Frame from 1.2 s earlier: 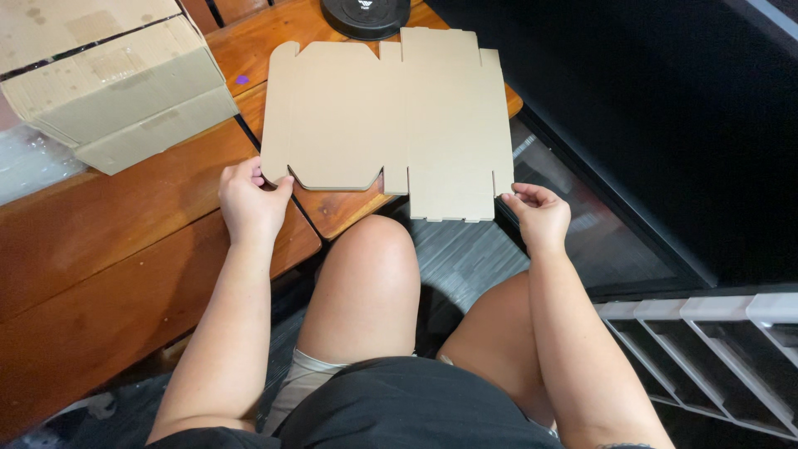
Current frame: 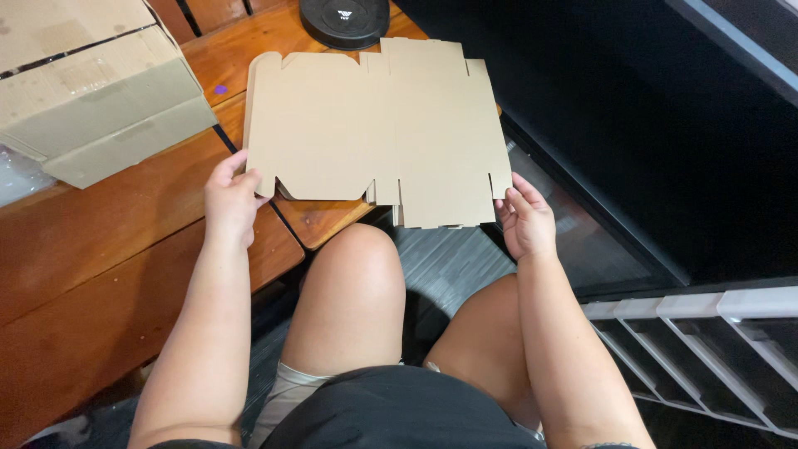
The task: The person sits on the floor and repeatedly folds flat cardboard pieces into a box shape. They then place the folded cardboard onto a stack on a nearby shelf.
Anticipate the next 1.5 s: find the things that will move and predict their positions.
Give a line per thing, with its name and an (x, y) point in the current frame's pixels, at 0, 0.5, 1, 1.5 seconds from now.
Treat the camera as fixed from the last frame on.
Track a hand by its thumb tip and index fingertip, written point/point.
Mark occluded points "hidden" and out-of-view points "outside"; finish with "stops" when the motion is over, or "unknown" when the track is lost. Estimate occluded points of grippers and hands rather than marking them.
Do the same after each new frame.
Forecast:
flat die-cut cardboard box blank: (378, 131) (402, 133) (417, 134) (418, 128)
left hand: (258, 171)/(247, 154) (278, 174)/(266, 156) (312, 175)/(287, 146) (312, 177)/(290, 145)
right hand: (507, 188)/(512, 174) (533, 189)/(536, 175) (563, 181)/(547, 172) (577, 135)/(515, 112)

